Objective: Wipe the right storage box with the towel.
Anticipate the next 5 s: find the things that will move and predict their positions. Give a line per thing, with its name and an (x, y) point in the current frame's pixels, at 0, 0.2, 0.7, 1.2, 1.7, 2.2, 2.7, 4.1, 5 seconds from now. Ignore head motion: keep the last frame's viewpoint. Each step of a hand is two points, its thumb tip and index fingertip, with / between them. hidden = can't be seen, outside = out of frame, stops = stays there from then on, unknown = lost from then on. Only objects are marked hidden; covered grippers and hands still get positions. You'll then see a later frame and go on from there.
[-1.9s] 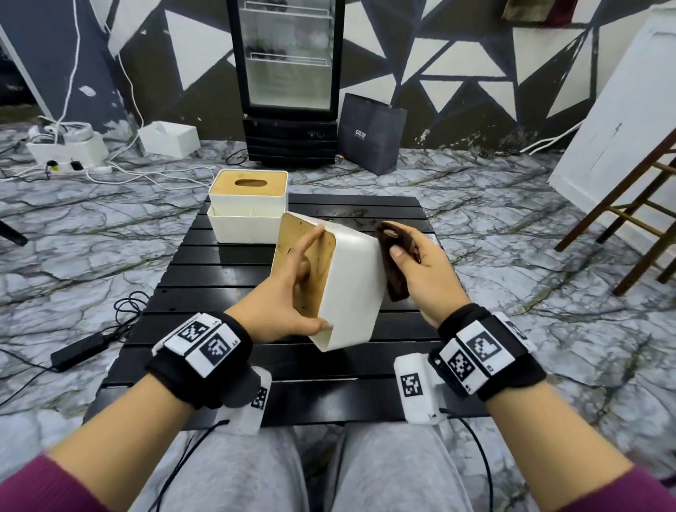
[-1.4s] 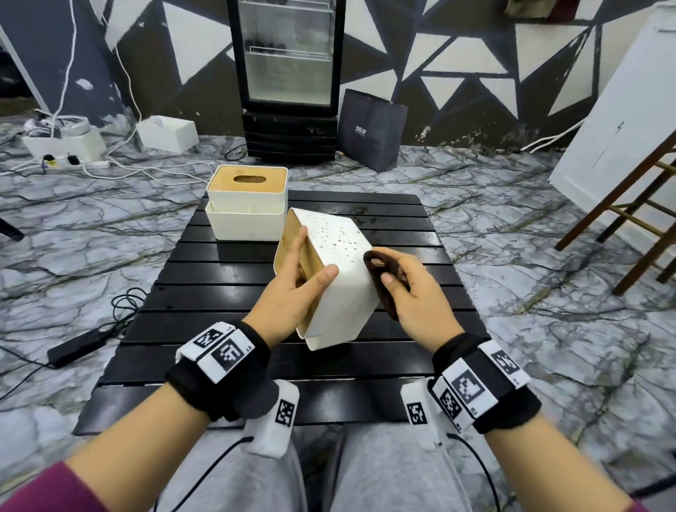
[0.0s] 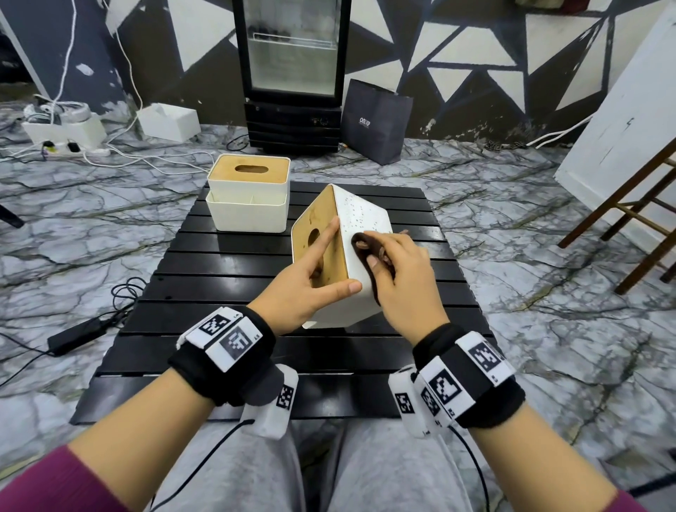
white storage box with wooden lid: (341, 257) (338, 255) (348, 254) (353, 253) (344, 255) (343, 255) (349, 257) stops
dark brown towel: (369, 255) (362, 268) (375, 269) (372, 271) (370, 262) (374, 253) (377, 238) (366, 237) (365, 214)
left hand: (364, 284)/(337, 212) (355, 285)/(332, 213) (354, 283)/(342, 219) (339, 254)/(330, 205) (338, 268)/(329, 208) (336, 271)/(329, 207) (346, 273)/(335, 209) (358, 282)/(350, 213) (361, 277)/(348, 209)
right hand: (370, 259)/(359, 235) (366, 270)/(354, 245) (374, 276)/(361, 249) (375, 290)/(362, 261) (373, 275)/(360, 249) (376, 265)/(363, 239) (380, 247)/(368, 223) (369, 249)/(354, 220) (370, 223)/(358, 197)

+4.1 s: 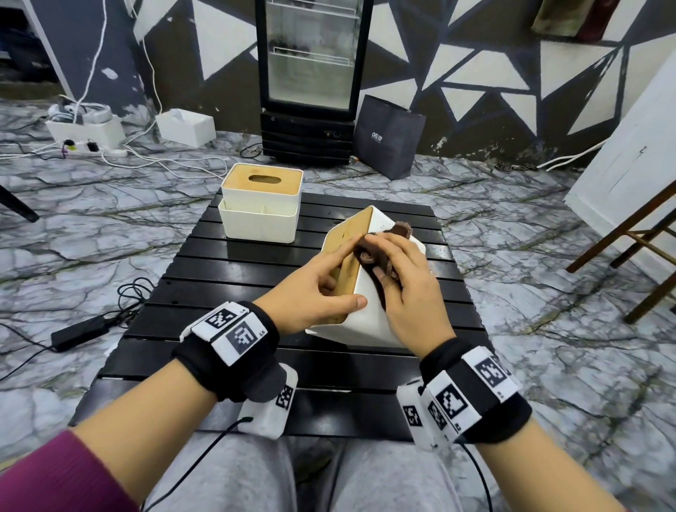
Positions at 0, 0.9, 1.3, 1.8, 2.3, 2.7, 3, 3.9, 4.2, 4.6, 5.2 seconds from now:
white storage box with wooden lid: (365, 278) (362, 276) (365, 275) (358, 272) (359, 273) (362, 275) (366, 278) (357, 308) (355, 297) (356, 291) (356, 285)
dark brown towel: (376, 255) (377, 233) (404, 246) (377, 272) (377, 262) (375, 259) (384, 236) (414, 267) (409, 286) (402, 284) (394, 284)
left hand: (366, 300)/(362, 231) (369, 296)/(360, 227) (369, 286)/(356, 224) (374, 283)/(356, 220) (368, 283)/(350, 221) (362, 293)/(357, 227) (364, 300)/(358, 228) (355, 308)/(356, 230) (365, 308)/(359, 241) (370, 295)/(340, 228) (364, 297)/(344, 229)
right hand: (378, 268)/(365, 238) (381, 242)/(370, 215) (404, 258)/(397, 233) (380, 290)/(369, 258) (382, 278)/(372, 248) (378, 271)/(369, 240) (386, 247)/(374, 220) (413, 263)/(406, 232) (409, 286)/(399, 259) (403, 284)/(394, 256) (392, 290)/(386, 268)

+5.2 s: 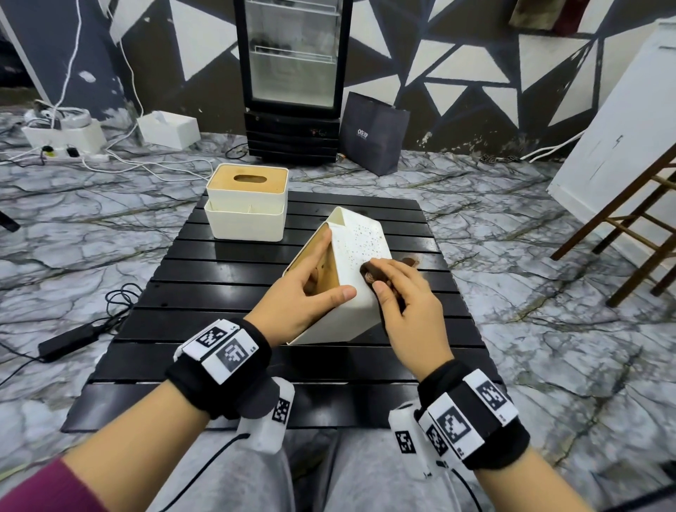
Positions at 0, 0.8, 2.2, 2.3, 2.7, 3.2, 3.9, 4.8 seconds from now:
dark brown towel: (379, 276) (369, 273) (367, 245) (364, 254) (367, 243) (362, 260) (369, 269) (366, 280)
left hand: (351, 289)/(329, 224) (352, 290)/(334, 224) (358, 300)/(345, 229) (357, 298)/(343, 229) (356, 297)/(347, 228) (353, 288)/(342, 225) (352, 271)/(328, 218) (325, 278)/(319, 224)
right hand: (377, 282)/(371, 261) (364, 285)/(357, 259) (365, 253)/(356, 229) (363, 265)/(354, 240) (364, 255)/(355, 230) (359, 271)/(349, 245) (369, 278)/(363, 249) (366, 300)/(354, 272)

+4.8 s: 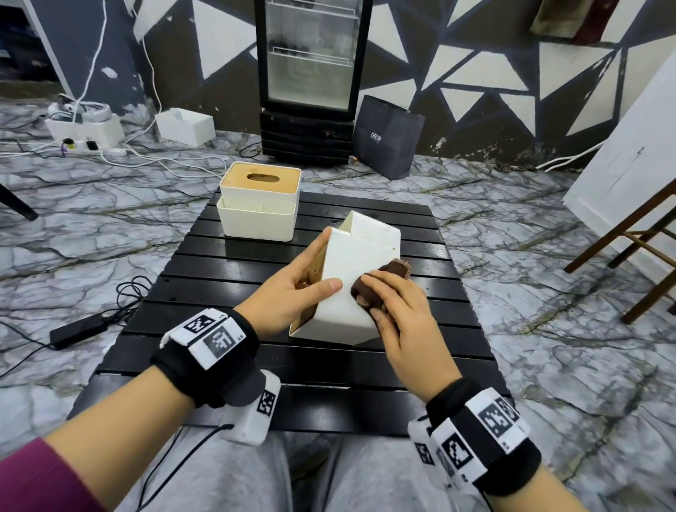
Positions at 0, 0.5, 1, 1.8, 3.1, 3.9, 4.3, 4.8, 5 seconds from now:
white storage box with wooden lid: (348, 279) (358, 284) (361, 284) (363, 287) (340, 294) (367, 306) stops
dark brown towel: (376, 285) (394, 242) (389, 245) (391, 237) (375, 252) (419, 258) (420, 270) (419, 266) (419, 263)
left hand: (335, 281)/(330, 226) (349, 289)/(347, 230) (362, 288)/(355, 225) (359, 288)/(356, 228) (358, 297)/(337, 216) (346, 309)/(344, 254) (347, 308)/(348, 258) (347, 308)/(348, 258) (353, 306)/(349, 257)
right hand: (375, 306)/(364, 276) (393, 262)/(386, 233) (389, 265)/(381, 235) (392, 255)/(385, 221) (379, 252)/(367, 223) (417, 254)/(411, 235) (418, 267)/(409, 247) stops

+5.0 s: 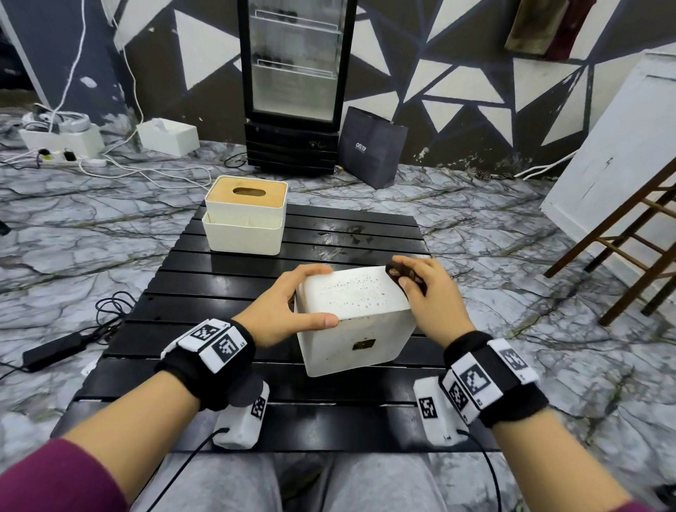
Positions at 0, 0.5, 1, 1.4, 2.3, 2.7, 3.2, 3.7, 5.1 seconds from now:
dark brown towel: (405, 277) (382, 270) (375, 282) (366, 273) (381, 266) (378, 271) (377, 276) (382, 277) (383, 264)
left hand: (341, 324)/(336, 273) (341, 326)/(336, 273) (341, 326)/(338, 272) (345, 326)/(339, 271) (347, 321)/(340, 268) (349, 322)/(339, 268) (353, 316)/(345, 276) (360, 315)/(365, 271) (357, 311)/(362, 268)
right hand: (403, 276)/(393, 257) (389, 280)/(377, 260) (382, 294)/(370, 270) (374, 279)/(359, 263) (385, 276)/(372, 257) (382, 278)/(368, 262) (382, 285)/(366, 267) (383, 293)/(366, 273) (385, 272)/(369, 258)

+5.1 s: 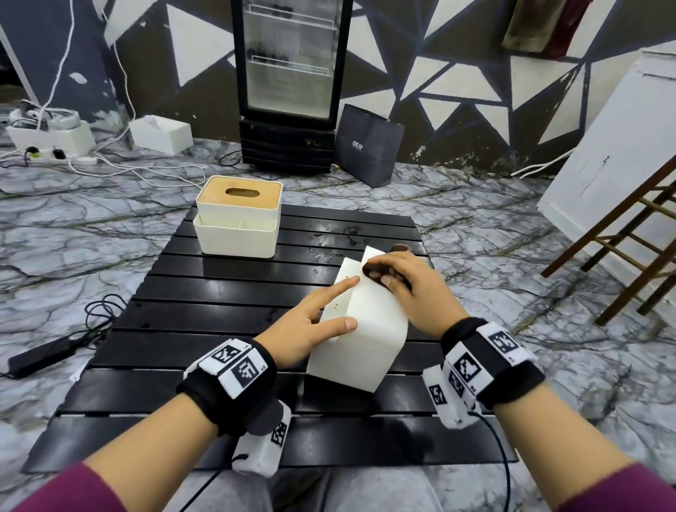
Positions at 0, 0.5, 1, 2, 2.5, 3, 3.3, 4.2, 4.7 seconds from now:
white storage box with wooden lid: (358, 322) (358, 323) (363, 324) (349, 312) (320, 301) (315, 299) stops
dark brown towel: (382, 269) (384, 272) (377, 310) (410, 305) (338, 307) (339, 289) (334, 272) (335, 258) (353, 276)
left hand: (355, 321)/(360, 275) (357, 322)/(361, 276) (360, 325)/(362, 278) (374, 311)/(345, 256) (329, 280)/(312, 243) (323, 282)/(307, 243) (326, 283)/(309, 245) (321, 284)/(289, 242) (311, 281)/(286, 243)
right hand: (384, 278)/(368, 263) (387, 282)/(370, 265) (380, 330)/(360, 308) (401, 308)/(397, 284) (336, 305)/(339, 272) (338, 293)/(335, 262) (338, 278)/(332, 248) (338, 263)/(333, 233) (355, 275)/(354, 248)

